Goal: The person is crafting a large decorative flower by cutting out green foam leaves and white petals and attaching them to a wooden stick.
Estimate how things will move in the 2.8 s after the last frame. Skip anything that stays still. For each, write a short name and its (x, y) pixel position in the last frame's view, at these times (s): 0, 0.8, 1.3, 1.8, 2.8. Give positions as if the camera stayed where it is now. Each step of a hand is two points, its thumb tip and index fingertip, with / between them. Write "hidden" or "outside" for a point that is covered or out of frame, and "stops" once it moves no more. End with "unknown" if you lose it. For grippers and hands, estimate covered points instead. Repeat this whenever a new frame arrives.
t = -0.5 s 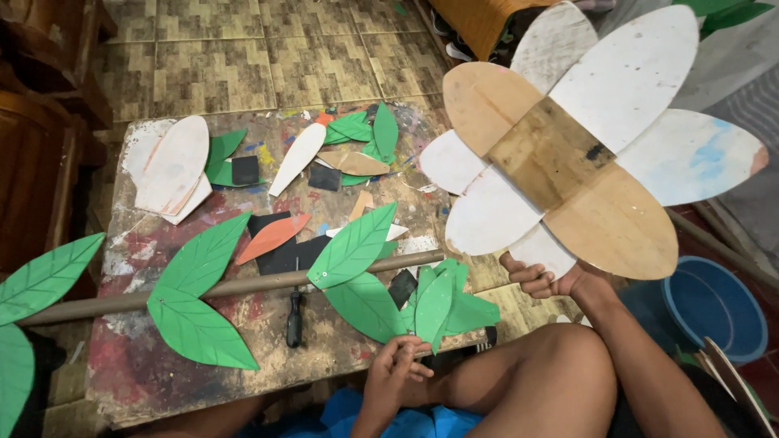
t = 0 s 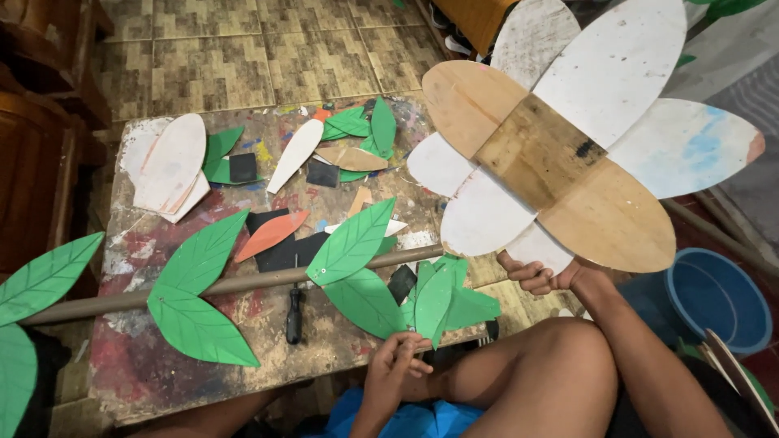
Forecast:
large white flower head: (545, 148) (523, 161) (424, 97) (336, 137) (301, 175)
black-handled screwdriver: (295, 309) (295, 309) (295, 309) (297, 307) (419, 273)
left hand: (409, 343)/(421, 341) (412, 346)/(424, 343) (412, 356)/(417, 350) (301, 346)/(286, 323) (267, 311)/(269, 271)
right hand: (524, 234)/(519, 261) (536, 223)/(519, 259) (499, 140)/(497, 170) (401, 155)/(403, 171) (420, 303)/(425, 293)

